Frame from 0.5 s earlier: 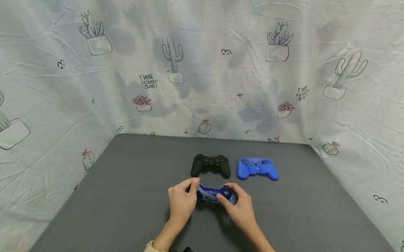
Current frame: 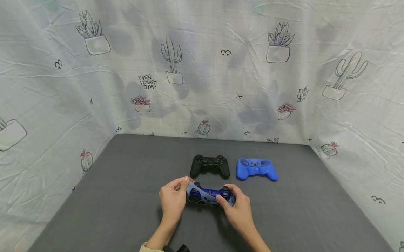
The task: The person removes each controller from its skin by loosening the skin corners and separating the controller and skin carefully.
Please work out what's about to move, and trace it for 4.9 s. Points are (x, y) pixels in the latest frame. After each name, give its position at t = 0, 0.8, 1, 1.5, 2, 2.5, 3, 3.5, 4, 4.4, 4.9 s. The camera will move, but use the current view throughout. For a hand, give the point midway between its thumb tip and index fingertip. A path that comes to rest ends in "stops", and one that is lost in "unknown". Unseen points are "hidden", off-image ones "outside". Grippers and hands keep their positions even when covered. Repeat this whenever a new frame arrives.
left hand: (188, 180) (198, 186) (199, 188) (201, 191) (196, 188) (190, 190) (188, 193) (192, 190) stops

